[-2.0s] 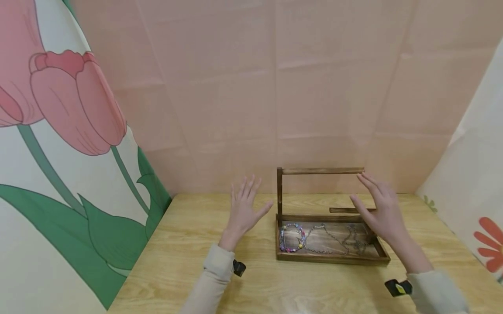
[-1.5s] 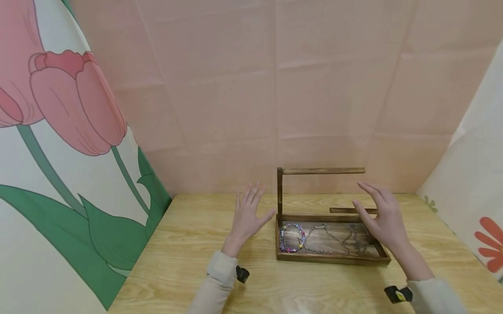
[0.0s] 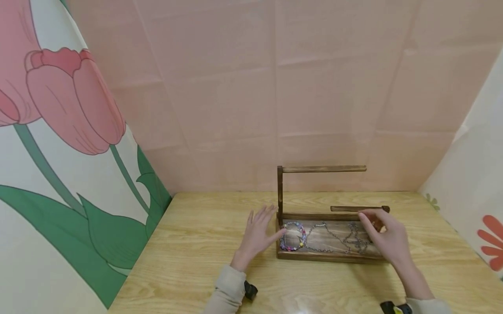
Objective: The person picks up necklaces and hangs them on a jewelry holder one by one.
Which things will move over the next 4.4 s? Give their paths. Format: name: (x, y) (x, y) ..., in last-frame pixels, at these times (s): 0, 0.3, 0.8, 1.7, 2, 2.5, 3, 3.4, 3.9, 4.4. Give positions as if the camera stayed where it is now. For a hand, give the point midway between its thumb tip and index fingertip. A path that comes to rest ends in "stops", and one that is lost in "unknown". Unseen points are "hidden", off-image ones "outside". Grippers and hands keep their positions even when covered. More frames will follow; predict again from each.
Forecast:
left hand: (291, 219) (292, 222) (293, 226) (295, 236) unknown
right hand: (371, 216) (371, 217) (367, 222) (361, 231) (361, 233) (361, 236) (360, 240) (361, 242) (364, 245) (362, 247)

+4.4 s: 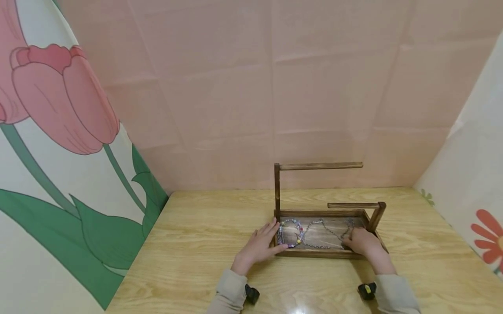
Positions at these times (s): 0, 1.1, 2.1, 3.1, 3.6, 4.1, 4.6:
thin dark chain necklace with small pendant: (347, 235) (349, 235) (349, 232) (345, 233) (341, 231) (337, 226) (333, 220)
right hand: (359, 243) (358, 228) (358, 217) (351, 218) (351, 210) (349, 202) (345, 196)

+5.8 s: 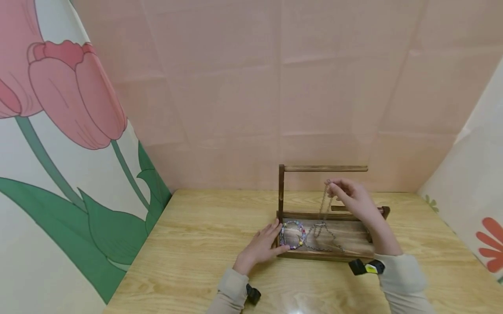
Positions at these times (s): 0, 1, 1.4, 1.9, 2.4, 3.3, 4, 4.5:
thin dark chain necklace with small pendant: (324, 209) (327, 203) (330, 200) (332, 200) (340, 196) (357, 195) (362, 191) (361, 188)
right hand: (338, 185) (341, 177) (345, 177) (350, 174) (356, 173) (373, 169) (378, 165) (378, 162)

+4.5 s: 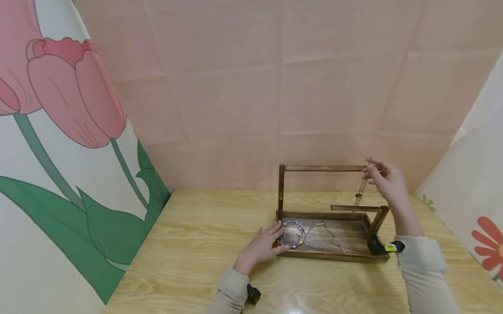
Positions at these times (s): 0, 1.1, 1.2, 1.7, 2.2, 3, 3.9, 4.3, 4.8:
thin dark chain necklace with small pendant: (361, 188) (357, 184) (354, 184) (350, 184) (340, 185) (331, 187) (324, 186) (321, 187) (317, 188)
right hand: (377, 163) (373, 156) (370, 156) (363, 158) (354, 158) (345, 159) (336, 160) (332, 160) (327, 162)

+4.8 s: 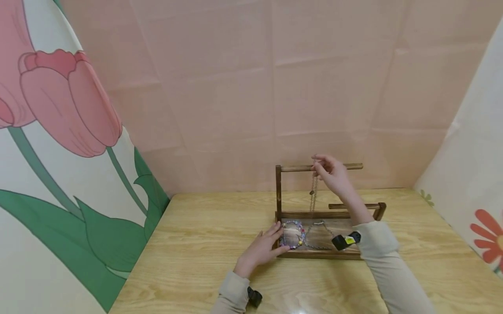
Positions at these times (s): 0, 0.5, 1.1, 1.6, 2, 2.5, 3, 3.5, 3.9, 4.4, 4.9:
thin dark chain necklace with small pendant: (314, 188) (305, 190) (301, 191) (296, 193) stops
right hand: (323, 161) (315, 164) (308, 165) (304, 170) (304, 174) (304, 175) (305, 179) (306, 183) (304, 189) (305, 195) (304, 201)

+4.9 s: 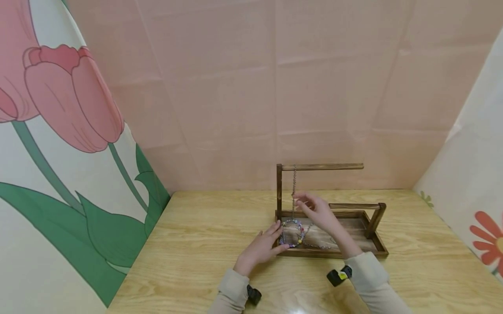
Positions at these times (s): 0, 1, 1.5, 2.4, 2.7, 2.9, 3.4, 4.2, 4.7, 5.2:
right hand: (305, 200) (307, 214) (308, 218) (317, 222) (319, 226) (319, 230) (319, 239) (319, 245) (321, 246) (323, 247)

